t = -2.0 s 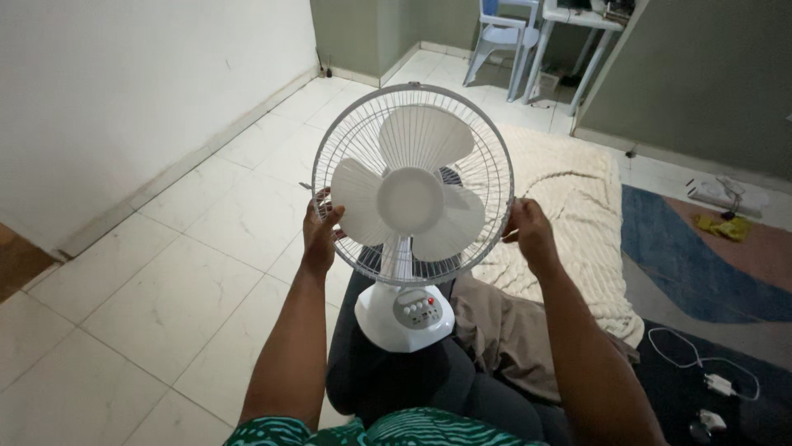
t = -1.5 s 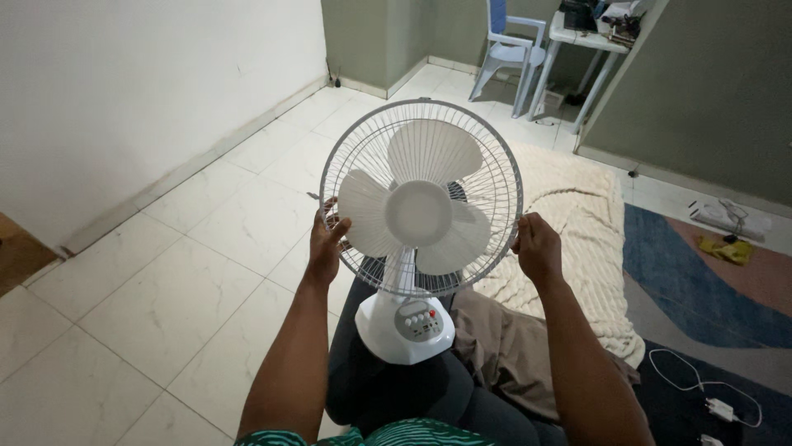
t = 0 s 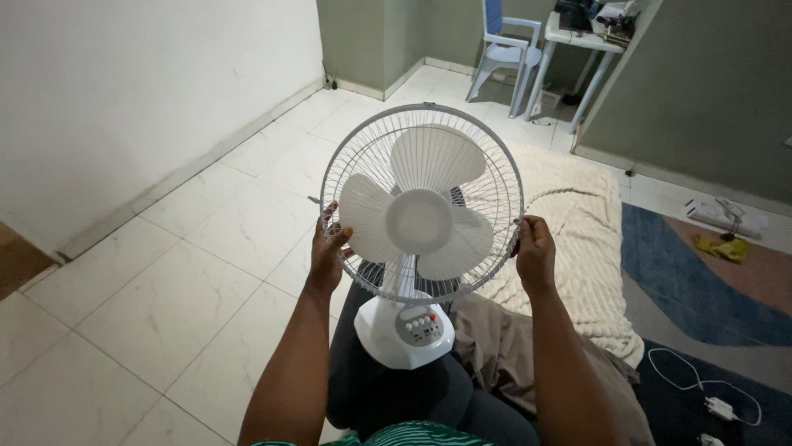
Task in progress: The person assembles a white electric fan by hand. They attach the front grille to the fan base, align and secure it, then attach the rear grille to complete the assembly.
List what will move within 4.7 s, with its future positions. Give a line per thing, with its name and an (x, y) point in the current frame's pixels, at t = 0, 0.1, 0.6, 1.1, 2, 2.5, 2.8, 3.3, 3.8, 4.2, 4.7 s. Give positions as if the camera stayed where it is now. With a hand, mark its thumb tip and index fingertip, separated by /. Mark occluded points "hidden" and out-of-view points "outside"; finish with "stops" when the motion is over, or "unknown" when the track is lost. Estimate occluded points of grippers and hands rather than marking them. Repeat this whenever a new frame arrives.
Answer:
white electric table fan: (416, 248) (416, 247) (424, 252) (425, 260) stops
round wire front grille: (421, 211) (422, 211) (429, 216) (435, 224) (433, 234) (436, 230) stops
left hand: (351, 230)/(333, 204) (351, 229)/(334, 204) (355, 230)/(340, 206) (360, 237)/(346, 209) (434, 126)/(431, 126) (429, 122)/(428, 121) (427, 119)/(427, 124) (439, 180)/(432, 121) (442, 169)/(437, 122) stops
right hand: (522, 222)/(515, 221) (524, 223)/(516, 222) (534, 227)/(526, 231) (463, 117)/(463, 122) (457, 127)/(454, 126) (486, 193)/(490, 129) (477, 207)/(498, 130) (479, 199)/(504, 150) (476, 196)/(499, 148) stops

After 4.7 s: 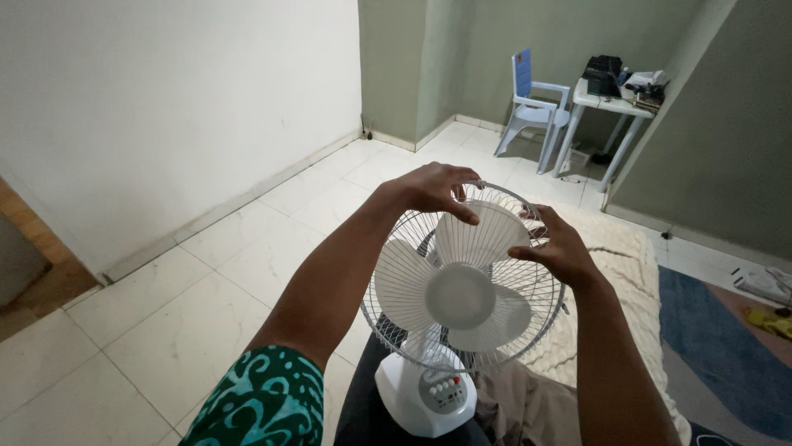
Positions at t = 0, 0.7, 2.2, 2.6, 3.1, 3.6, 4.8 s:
left hand: (474, 225)/(476, 185) (470, 227)/(465, 183) (484, 225)/(464, 196) (479, 222)/(470, 182) (461, 225)/(453, 186) (460, 222)/(452, 178) (450, 216)/(432, 182)
right hand: (508, 255)/(526, 209) (490, 244)/(512, 176) (472, 200)/(490, 181) (472, 192)/(490, 184) (472, 210)/(490, 172) (470, 210)/(494, 182) (498, 246)/(521, 179)

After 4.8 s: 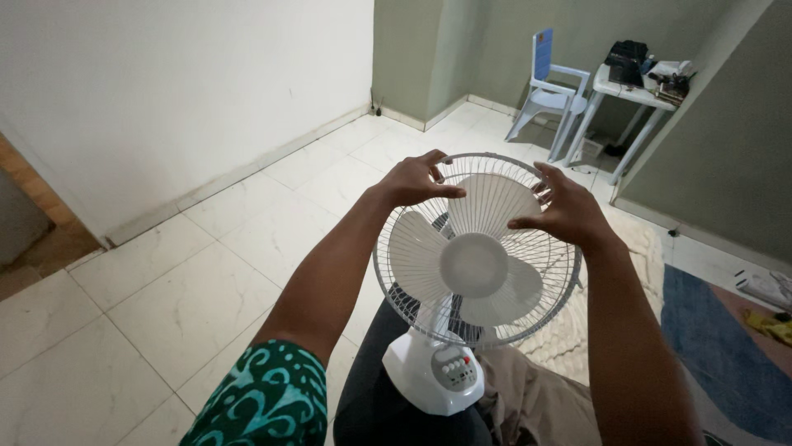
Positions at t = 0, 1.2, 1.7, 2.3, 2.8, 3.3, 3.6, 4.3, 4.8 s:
left hand: (463, 197)/(445, 162) (458, 211)/(447, 161) (450, 210)/(441, 162) stops
right hand: (509, 231)/(538, 165) (622, 173)/(644, 152) (580, 190)/(568, 188) (561, 204)/(559, 198) (548, 214)/(561, 198) (528, 227)/(559, 198) (527, 230)/(557, 208) (531, 225)/(552, 201) (537, 223)/(551, 205)

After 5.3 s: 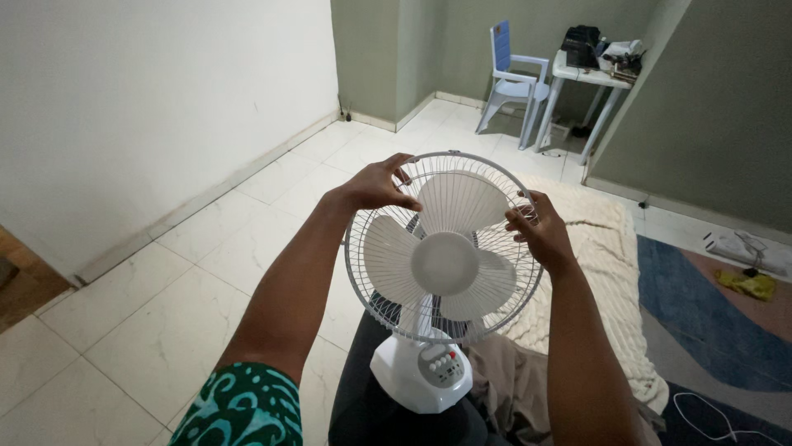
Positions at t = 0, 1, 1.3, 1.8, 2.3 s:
right hand: (507, 213)/(522, 195) (509, 212)/(522, 197) (512, 212)/(521, 198) (511, 211)/(521, 196) (543, 204)/(532, 194)

